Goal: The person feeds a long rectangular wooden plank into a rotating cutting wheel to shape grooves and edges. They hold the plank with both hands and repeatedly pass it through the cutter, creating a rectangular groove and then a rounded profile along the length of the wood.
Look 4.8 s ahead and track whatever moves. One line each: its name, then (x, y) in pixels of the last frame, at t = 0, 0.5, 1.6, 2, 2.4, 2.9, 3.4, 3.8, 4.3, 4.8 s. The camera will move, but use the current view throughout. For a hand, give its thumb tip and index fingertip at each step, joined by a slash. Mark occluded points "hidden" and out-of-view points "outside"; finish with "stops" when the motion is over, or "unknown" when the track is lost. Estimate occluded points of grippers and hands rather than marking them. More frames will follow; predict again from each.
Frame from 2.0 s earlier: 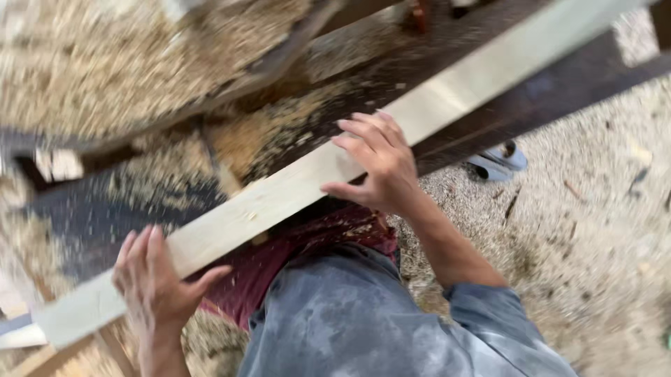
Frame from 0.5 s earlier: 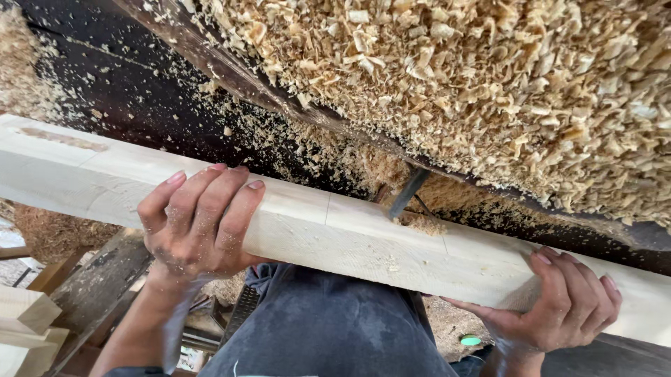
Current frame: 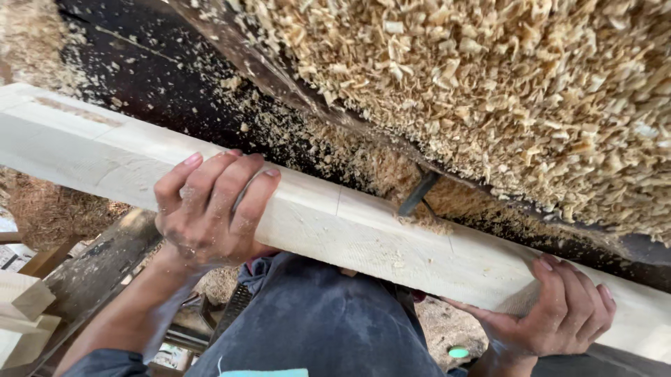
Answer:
long pale wooden plank: (390, 243) (393, 234) (392, 249) (390, 262) (384, 261) (392, 255) (391, 260) (394, 272) (400, 261) (403, 267)
left hand: (296, 229)/(272, 175) (280, 200)/(264, 166) (297, 230)/(271, 181) (299, 236)/(263, 181) (310, 270)/(269, 202) (310, 249)/(277, 188) (319, 249)/(274, 187) (309, 272)/(274, 207) (313, 248)/(283, 194) (325, 269)/(281, 196)
right hand: (460, 298)/(536, 268) (462, 290)/(546, 261) (455, 295)/(541, 269) (457, 301)/(546, 278) (451, 315)/(533, 291) (458, 300)/(545, 277) (463, 315)/(556, 285) (460, 317)/(542, 293) (464, 310)/(553, 285) (465, 317)/(554, 298)

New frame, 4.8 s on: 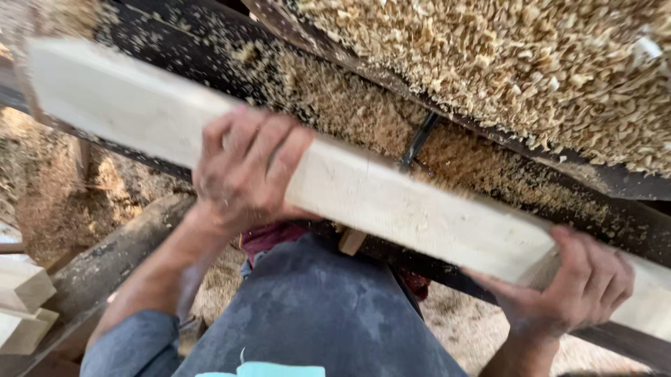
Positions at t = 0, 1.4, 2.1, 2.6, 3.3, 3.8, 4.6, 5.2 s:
long pale wooden plank: (414, 212) (416, 229) (424, 220) (421, 216) (431, 231) (433, 231) (433, 233) (434, 211)
left hand: (345, 205)/(306, 136) (353, 224)/(312, 153) (337, 189)/(315, 148) (347, 222)/(317, 151) (334, 193)/(321, 160) (324, 177)/(319, 156) (337, 253)/(301, 179) (348, 217)/(309, 148)
right hand: (472, 268)/(552, 244) (477, 272)/(553, 247) (486, 272)/(567, 239) (487, 275)/(571, 254) (505, 281)/(582, 251) (509, 281)/(580, 247) (494, 285)/(572, 270) (486, 288)/(562, 263)

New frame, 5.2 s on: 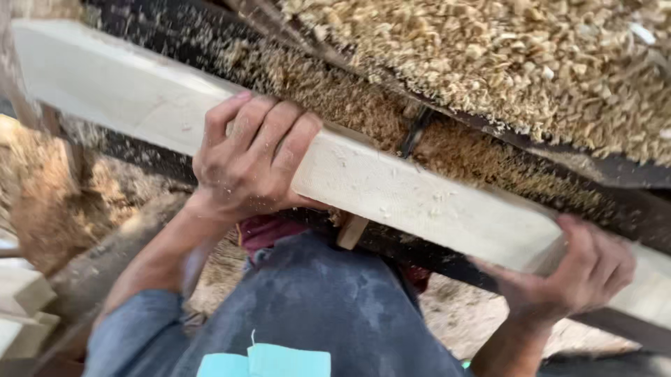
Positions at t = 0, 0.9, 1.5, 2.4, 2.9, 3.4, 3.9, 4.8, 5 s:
long pale wooden plank: (428, 204) (414, 207) (406, 201) (380, 226) (380, 197) (415, 226) (415, 236) (395, 218) (381, 215)
left hand: (343, 210)/(304, 141) (326, 204)/(289, 151) (317, 198)/(278, 141) (313, 193)/(269, 140) (304, 177)/(260, 120) (346, 218)/(307, 151) (345, 232)/(330, 165) (330, 218)/(311, 147) (324, 214)/(296, 143)
right hand: (478, 281)/(551, 256) (464, 276)/(533, 258) (458, 260)/(527, 242) (437, 259)/(511, 234) (438, 253)/(512, 226) (476, 277)/(552, 256) (475, 275)/(544, 247) (447, 264)/(522, 232) (437, 264)/(512, 231)

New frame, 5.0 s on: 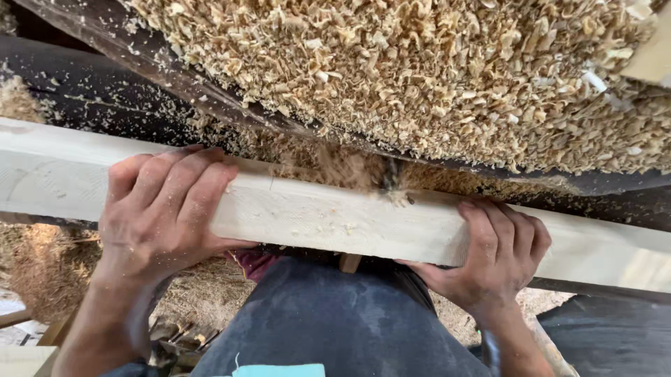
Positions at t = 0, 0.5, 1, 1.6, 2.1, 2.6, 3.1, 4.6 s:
long pale wooden plank: (335, 217) (341, 225) (392, 210) (357, 219) (394, 284) (383, 269) (364, 256) (328, 238)
left hand: (276, 226)/(229, 160) (290, 241)/(235, 177) (310, 217)/(279, 150) (281, 238)/(234, 182) (346, 324)/(303, 257) (313, 292)/(260, 250) (314, 277)/(258, 238) (238, 210)/(236, 203)
right hand: (407, 254)/(473, 210) (425, 257)/(495, 213) (454, 244)/(515, 203) (419, 249)/(493, 210) (451, 296)/(442, 245) (447, 286)/(474, 231) (452, 270)/(518, 263) (465, 268)/(509, 247)

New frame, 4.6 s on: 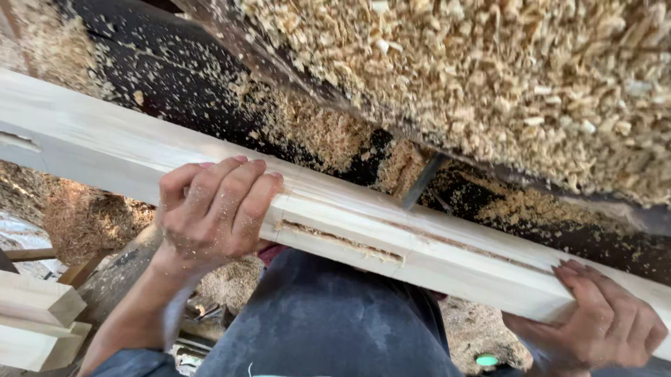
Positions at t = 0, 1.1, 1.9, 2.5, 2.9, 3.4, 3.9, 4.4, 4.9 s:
long pale wooden plank: (362, 228) (375, 216) (355, 231) (369, 228) (370, 218) (369, 227) (370, 227) (363, 230) (371, 231)
left hand: (274, 180)/(273, 173) (288, 179)/(276, 159) (280, 211)/(254, 180) (275, 186)/(272, 171) (307, 193)/(271, 153) (304, 210)/(279, 173) (300, 213)/(278, 173) (308, 196)/(280, 167) (297, 225)/(284, 171)
right hand: (506, 288)/(563, 273) (518, 290)/(577, 273) (510, 294)/(571, 281) (534, 314)/(587, 276) (538, 277)/(597, 270) (529, 304)/(589, 287) (534, 313)/(591, 277) (539, 270)/(594, 269) (531, 315)/(586, 282)

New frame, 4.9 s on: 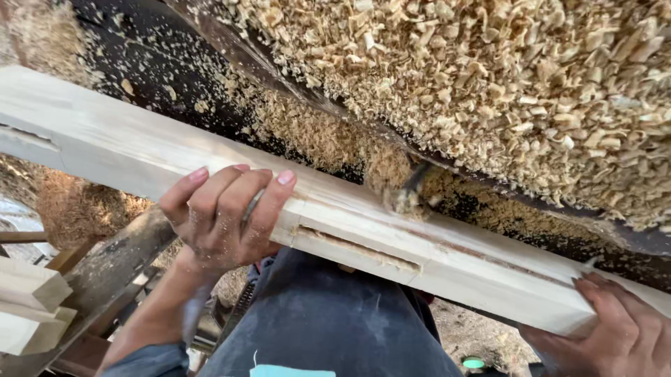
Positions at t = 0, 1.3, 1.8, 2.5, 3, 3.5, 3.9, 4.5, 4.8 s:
long pale wooden plank: (372, 237) (378, 249) (380, 242) (378, 240) (383, 244) (389, 248) (384, 243) (397, 242) (402, 243)
left hand: (298, 232)/(285, 176) (294, 205)/(293, 193) (289, 208)/(289, 188) (309, 230)/(293, 193) (311, 214)/(301, 185) (312, 192)/(308, 175) (311, 232)/(304, 204) (315, 200)/(320, 185) (317, 208)/(319, 186)
right hand: (530, 321)/(588, 292) (538, 337)/(577, 312) (546, 326)/(598, 286) (545, 304)/(604, 293) (541, 322)/(591, 288) (552, 316)/(602, 289) (541, 314)/(595, 300) (560, 333)/(597, 292) (558, 304)/(606, 278)

